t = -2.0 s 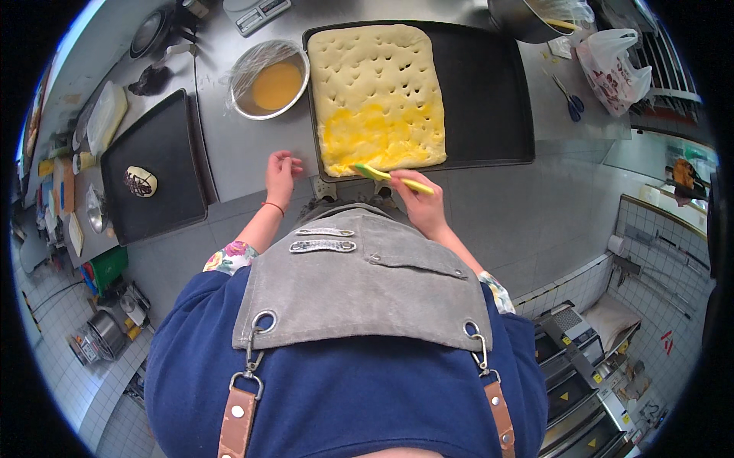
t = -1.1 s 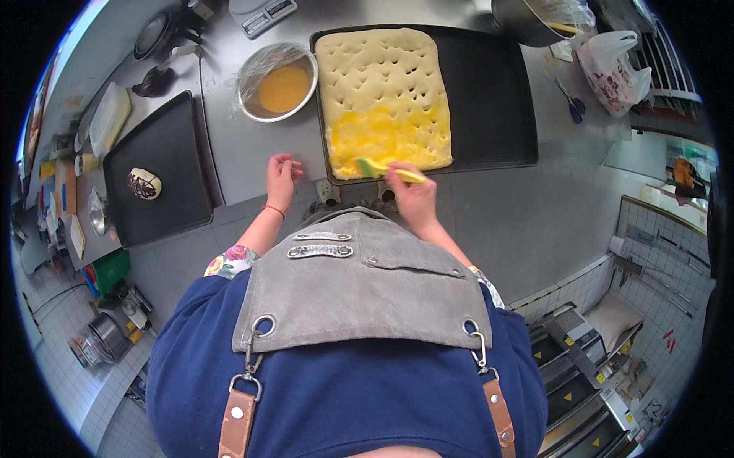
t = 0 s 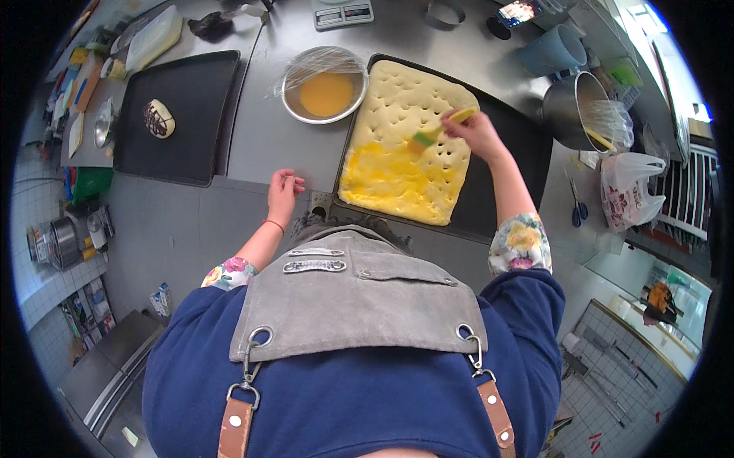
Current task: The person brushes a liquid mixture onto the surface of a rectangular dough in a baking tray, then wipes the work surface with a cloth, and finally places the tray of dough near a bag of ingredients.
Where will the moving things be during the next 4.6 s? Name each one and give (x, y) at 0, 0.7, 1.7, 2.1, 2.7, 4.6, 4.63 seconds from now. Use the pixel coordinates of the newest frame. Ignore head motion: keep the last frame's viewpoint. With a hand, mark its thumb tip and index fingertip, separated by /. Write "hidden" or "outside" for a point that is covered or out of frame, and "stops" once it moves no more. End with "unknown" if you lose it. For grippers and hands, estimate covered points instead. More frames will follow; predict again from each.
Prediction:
yellow and green pastry brush: (440, 129) (387, 132) (358, 216) (396, 199) (466, 213) (497, 178) (487, 181)
left hand: (291, 177)/(293, 173) (283, 183)/(284, 179) (294, 170)/(297, 167) (304, 157)/(307, 154) (333, 175)/(335, 169) stops
right hand: (444, 123)/(442, 123) (393, 116)/(391, 115) (370, 224)/(362, 213) (409, 200)/(409, 196) (477, 214)/(475, 211) (500, 185)/(500, 180) (488, 189)/(489, 182)

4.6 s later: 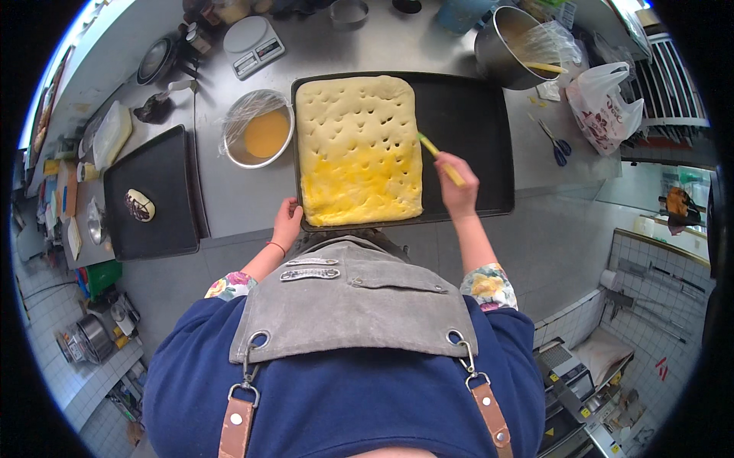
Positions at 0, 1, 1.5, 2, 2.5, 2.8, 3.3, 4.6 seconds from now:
yellow and green pastry brush: (440, 159) (427, 219) (386, 191) (319, 189) (296, 200) (371, 186) (416, 201) (411, 231)
left hand: (301, 207)/(298, 200) (304, 207)/(302, 202) (302, 213)/(304, 204) (281, 206)/(283, 197) (256, 155)/(269, 154) (254, 151)/(263, 148) stops
right hand: (445, 166)/(442, 159) (427, 230)/(426, 222) (387, 197)/(387, 188) (330, 196)/(327, 187) (310, 204)/(307, 195) (394, 186)/(396, 183) (436, 199)/(436, 197) (415, 233)/(417, 228)

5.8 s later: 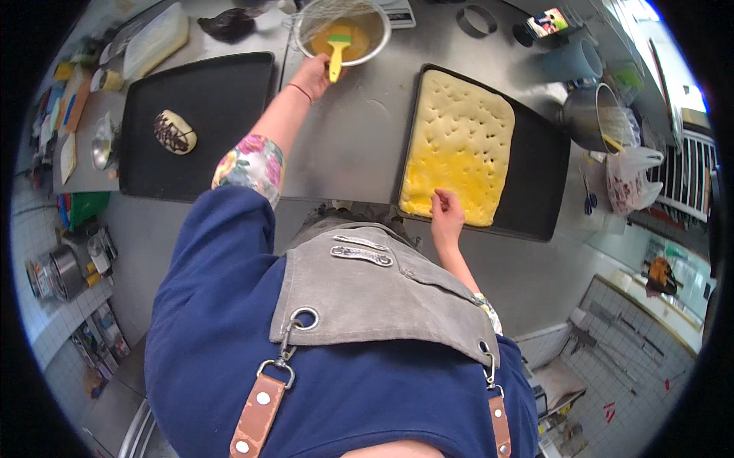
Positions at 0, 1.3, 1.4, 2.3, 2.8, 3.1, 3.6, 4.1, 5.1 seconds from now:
yellow and green pastry brush: (337, 54) (331, 35) (332, 28) (308, 31) stops
small metal bowl of egg wash with cling film: (342, 30) (329, 20) (329, 14) (304, 17) stops
dark grey wiping cloth: hidden outside outside outside outside (418, 2) (337, 167) (353, 127) (275, 179)
left hand: (330, 55)/(340, 57) (323, 45)/(329, 45) (322, 39)/(330, 40) outside outside outside (288, 176)/(282, 173) (356, 170)/(355, 137) (291, 216)/(270, 206)
right hand: (435, 197)/(438, 191) (451, 237)/(456, 231) (466, 247)/(467, 247) (480, 236)/(466, 232) (477, 231)/(474, 243) (447, 113)/(451, 101) (406, 161)/(405, 157) (366, 122)/(405, 109) (269, 211)/(256, 200)

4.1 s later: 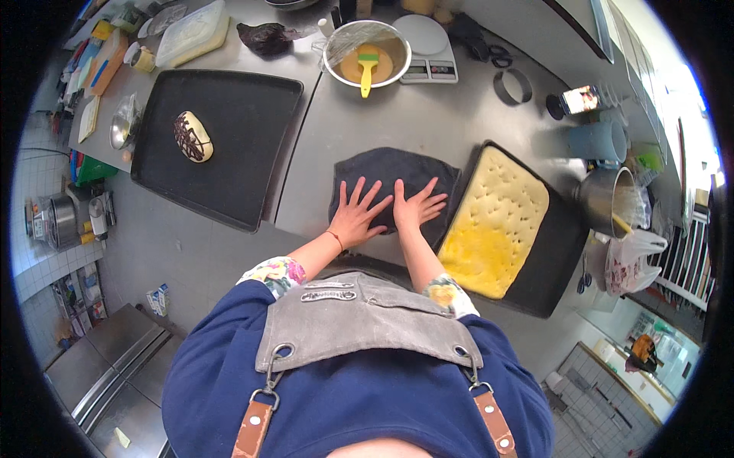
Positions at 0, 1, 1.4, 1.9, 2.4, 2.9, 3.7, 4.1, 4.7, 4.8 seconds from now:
dark grey wiping cloth: (392, 189) (303, 220) (298, 228) (366, 140) (386, 173) stops
stainless steel fridge door: hidden hidden hidden hidden (227, 226) (195, 200) (177, 248) (258, 291) (320, 277) (322, 276)
left hand: (383, 227)/(390, 196) (308, 254)/(289, 238) (297, 225)/(288, 211) (369, 167)/(375, 142) (323, 321)/(321, 305) (168, 185)/(158, 178) (159, 240)/(149, 238) (198, 333)/(203, 317) (282, 203)/(285, 199) (287, 198)/(289, 193)
right hand: (403, 180)/(442, 175) (288, 245)/(278, 232) (291, 227)/(280, 225) (406, 304)/(400, 295) (364, 321)/(366, 316) (286, 293)/(286, 281) (248, 326)/(242, 316) (241, 341)/(262, 342) (282, 368)/(293, 375) (283, 371)/(296, 377)

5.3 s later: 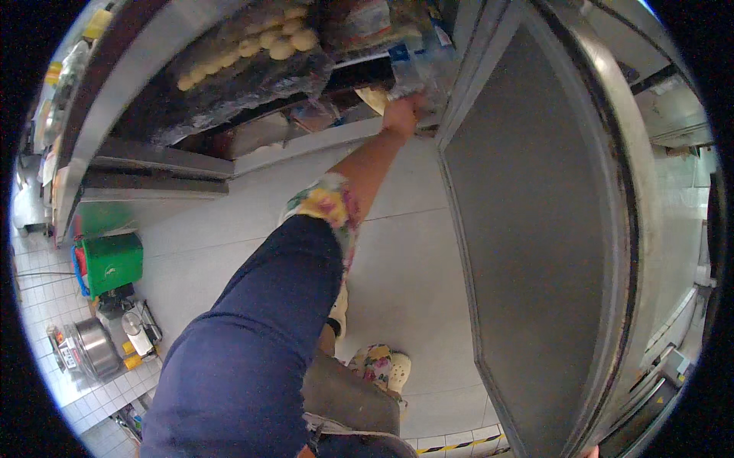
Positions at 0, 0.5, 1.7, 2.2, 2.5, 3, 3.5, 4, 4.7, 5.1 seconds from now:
stainless steel fridge door: (539, 235) (462, 298) hidden hidden hidden hidden hidden hidden hidden hidden
clear plastic bag of reddish meat: (417, 82) (231, 322) (165, 432) (149, 406) (107, 365) hidden hidden hidden hidden hidden
left hand: (421, 110)/(421, 98) (232, 337)/(241, 327) (177, 436)/(182, 435) (160, 416)/(166, 413) (120, 388)/(121, 382) unknown
right hand: outside/(591, 453) outside/(511, 456) (66, 293)/(68, 284) (82, 311)/(81, 302) (115, 279)/(126, 261) (399, 449)/(418, 440) (597, 386)/(593, 379) (671, 336)/(664, 341) unknown

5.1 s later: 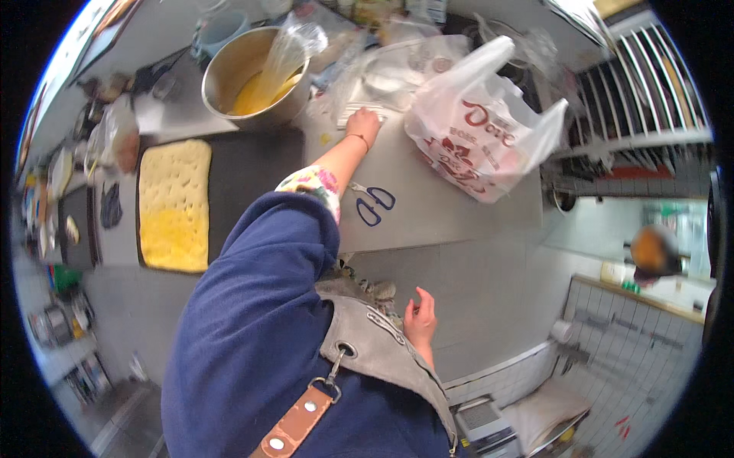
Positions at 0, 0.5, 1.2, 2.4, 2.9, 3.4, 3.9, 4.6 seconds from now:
clear plastic bag of reddish meat: (119, 135) (119, 135) (119, 135) (119, 135) (119, 135) (119, 135) (127, 143) (153, 133)
white paper tissue: (360, 116) (341, 227) (350, 326) hidden hidden hidden hidden (59, 190)
left hand: (372, 119)/(371, 114) (340, 219)/(340, 216) (324, 316)/(333, 292) unknown
right hand: (414, 303)/(420, 290) (413, 254)/(414, 245) (377, 290)/(376, 289) (293, 450)/(269, 427) (164, 374)/(163, 372) (116, 265)/(118, 263) (139, 119)/(145, 114) (153, 139)/(158, 132)

